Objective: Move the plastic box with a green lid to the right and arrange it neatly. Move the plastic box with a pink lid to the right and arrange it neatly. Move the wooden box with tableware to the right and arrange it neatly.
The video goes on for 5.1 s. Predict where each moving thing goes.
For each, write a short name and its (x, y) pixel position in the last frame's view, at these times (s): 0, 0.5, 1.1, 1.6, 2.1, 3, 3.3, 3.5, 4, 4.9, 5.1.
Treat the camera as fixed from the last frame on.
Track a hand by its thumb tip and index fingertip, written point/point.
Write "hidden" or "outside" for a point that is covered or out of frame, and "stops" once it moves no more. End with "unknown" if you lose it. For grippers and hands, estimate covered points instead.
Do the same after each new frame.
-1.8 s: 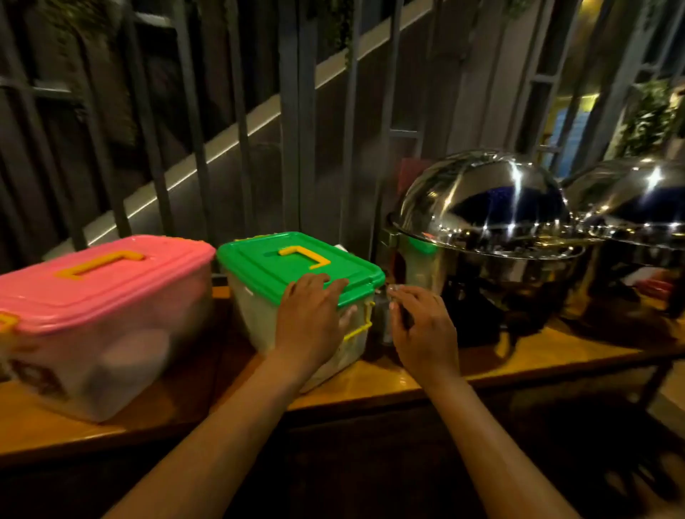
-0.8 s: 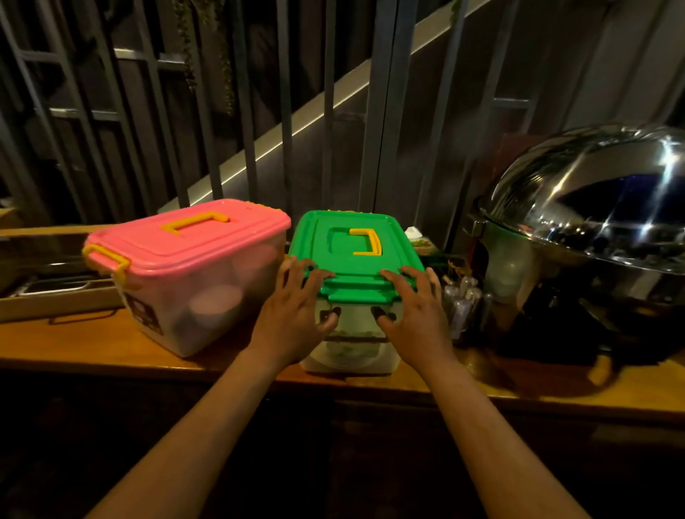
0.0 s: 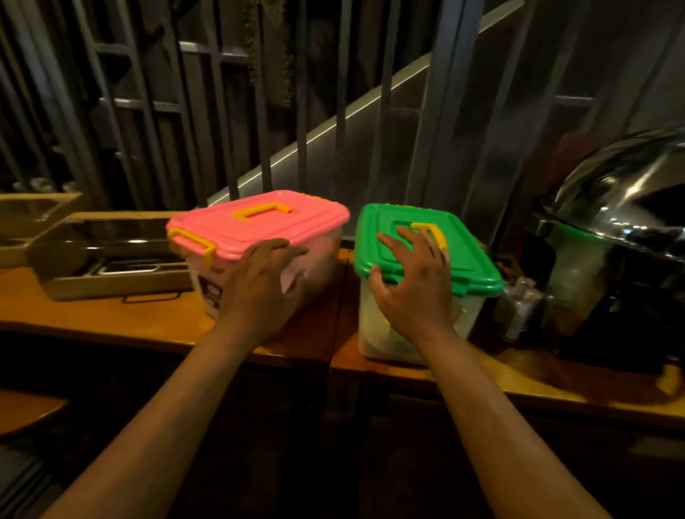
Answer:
plastic box with pink lid: (260, 255) (267, 258) (293, 269) (308, 270) (316, 270) (363, 275) stops
wooden box with black chopsticks: (112, 255) (112, 255) (112, 255) (112, 255) (112, 255) (112, 255) (138, 250) (144, 256) (173, 266) (216, 283) (220, 281)
left hand: (303, 274)/(302, 248) (195, 233)/(197, 218) (243, 236)/(228, 224) (264, 239)/(245, 228) (244, 244)/(232, 227) (7, 251)/(17, 224) (13, 271)/(33, 239) (10, 274)/(40, 249) (70, 228)/(73, 222) (106, 271)/(102, 270) (112, 272)/(106, 272)
right hand: (375, 272)/(380, 239) (200, 255)/(221, 234) (266, 273)/(283, 244) (295, 278)/(311, 249) (281, 271)/(305, 242) (43, 246)/(61, 226) (52, 244)/(75, 234) (40, 243)/(79, 237) (36, 267)/(71, 240) (157, 304)/(165, 271) (167, 303)/(174, 271)

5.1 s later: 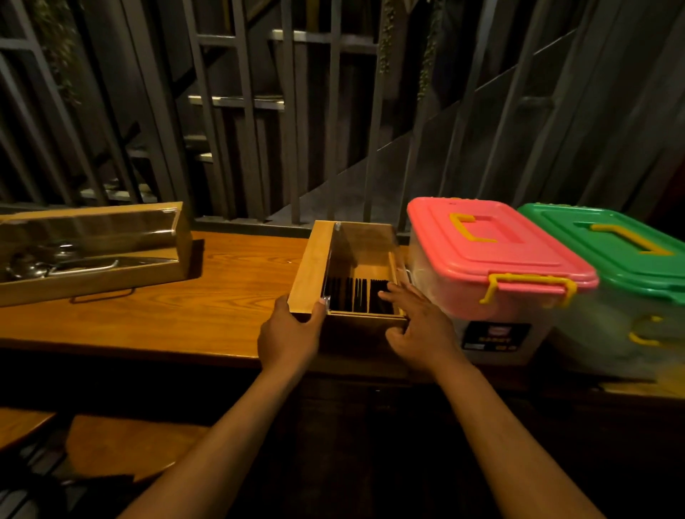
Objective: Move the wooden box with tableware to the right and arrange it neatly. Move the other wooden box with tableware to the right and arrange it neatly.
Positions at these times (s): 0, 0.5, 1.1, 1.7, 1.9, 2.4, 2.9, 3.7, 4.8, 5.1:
wooden box with black chopsticks: (352, 291) (355, 287) (355, 281) (380, 274) stops
wooden box with metal spoons: (92, 253) (92, 253) (92, 253) (92, 253) (92, 253) (125, 250) (101, 256) (154, 273) (253, 277) (260, 276)
left hand: (321, 297)/(297, 295) (326, 289)/(300, 293) (306, 295)/(290, 284) outside outside outside outside (47, 254)/(58, 245) (178, 259)/(183, 249) (120, 249)/(120, 228)
right hand: (392, 329)/(379, 291) (402, 331)/(381, 284) (365, 331)/(368, 279) (37, 313)/(51, 269) outside outside outside (69, 288)/(99, 259) (200, 292)/(232, 267) (146, 263)/(166, 241)

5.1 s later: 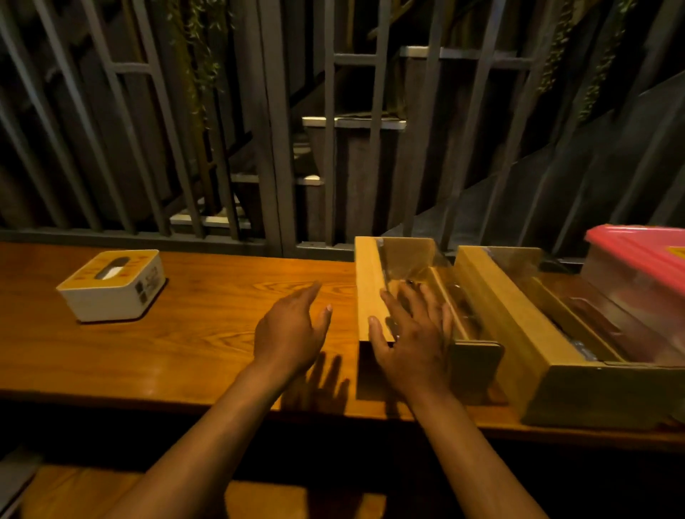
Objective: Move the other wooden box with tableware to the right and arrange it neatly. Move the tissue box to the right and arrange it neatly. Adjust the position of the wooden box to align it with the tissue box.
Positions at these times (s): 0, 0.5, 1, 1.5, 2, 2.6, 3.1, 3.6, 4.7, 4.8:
wooden box with metal spoons: (420, 316) (431, 318) (431, 318) (431, 318) (431, 318) (431, 318) (431, 318) (421, 321) (400, 303) (399, 300)
white tissue box with orange top: (113, 285) (113, 285) (111, 280) (198, 302) (286, 312) (307, 263) (315, 251) stops
left hand: (328, 301)/(316, 274) (107, 296)/(100, 270) (92, 281)/(83, 271) (182, 308)/(176, 287) (277, 332)/(276, 305) (293, 285)/(301, 259) (306, 276)/(309, 247) (346, 283)/(349, 264) (409, 330)/(394, 292) (408, 328)/(392, 291)
right hand: (372, 319)/(382, 290) (148, 313)/(158, 286) (104, 305)/(118, 270) (197, 332)/(213, 301) (287, 333)/(293, 320) (323, 289)/(323, 275) (326, 288)/(327, 250) (408, 316)/(407, 282) (425, 341)/(428, 288) (423, 340)/(426, 287)

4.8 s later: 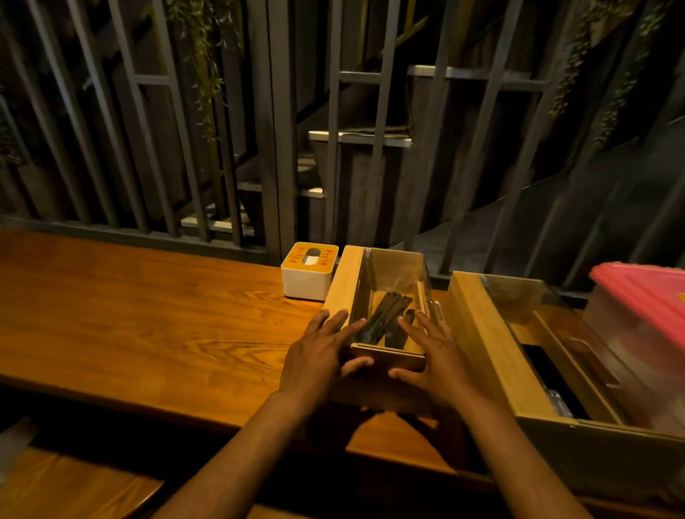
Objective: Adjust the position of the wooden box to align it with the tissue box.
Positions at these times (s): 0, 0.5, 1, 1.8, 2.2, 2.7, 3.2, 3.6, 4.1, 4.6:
wooden box with black chopsticks: (551, 372) (551, 372) (551, 372) (524, 367) (500, 360) (479, 340) (480, 326) (482, 322) (479, 314) (480, 313)
wooden box with metal spoons: (380, 323) (380, 309) (376, 304) (369, 305) stops
left hand: (372, 356)/(363, 315) (370, 335)/(361, 299) (366, 328)/(357, 294) (573, 410)/(552, 365) (569, 430)/(553, 380) (523, 388)/(505, 347) (500, 359)/(489, 323) (495, 351)/(487, 316) (488, 338)/(483, 305) (436, 344)/(417, 295)
right hand: (390, 370)/(400, 314) (389, 349)/(397, 298) (387, 342)/(393, 293) (614, 450)/(599, 373) (602, 451)/(604, 378) (548, 413)/(549, 351) (533, 384)/(534, 329) (529, 377)/(530, 323) (523, 359)/(525, 307) (505, 355)/(512, 311)

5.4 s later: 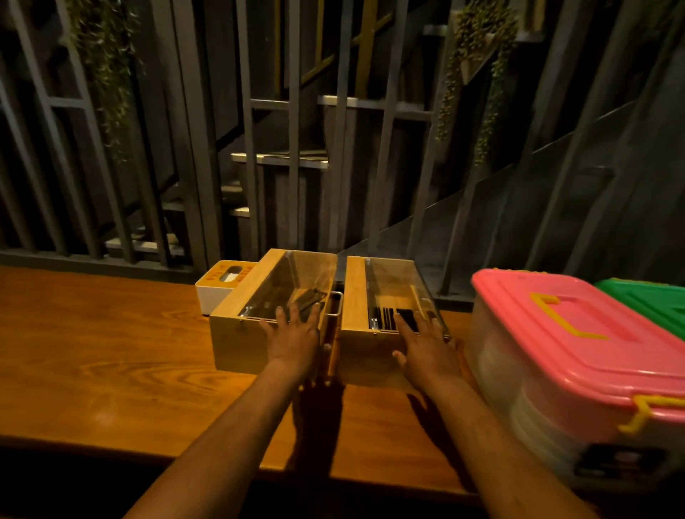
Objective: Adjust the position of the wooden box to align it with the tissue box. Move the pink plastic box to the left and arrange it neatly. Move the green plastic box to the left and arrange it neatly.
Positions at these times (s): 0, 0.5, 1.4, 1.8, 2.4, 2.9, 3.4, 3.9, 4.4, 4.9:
plastic box with green lid: (653, 305) (653, 305) (653, 305) (653, 305) (653, 305) (653, 305) (653, 305) outside outside (681, 332)
plastic box with pink lid: (570, 369) (570, 369) (540, 347) (522, 327) (501, 309) stops
left hand: (331, 341)/(317, 300) (584, 371)/(572, 342) (621, 380)/(576, 344) (576, 345)/(542, 315) (532, 315)/(509, 292) (530, 311)/(507, 288) outside outside outside outside/(655, 315)
right hand: (394, 350)/(398, 311) (626, 360)/(621, 338) (620, 381)/(603, 328) (584, 351)/(569, 306) (546, 322)/(538, 285) (549, 329)/(543, 284) outside outside outside outside

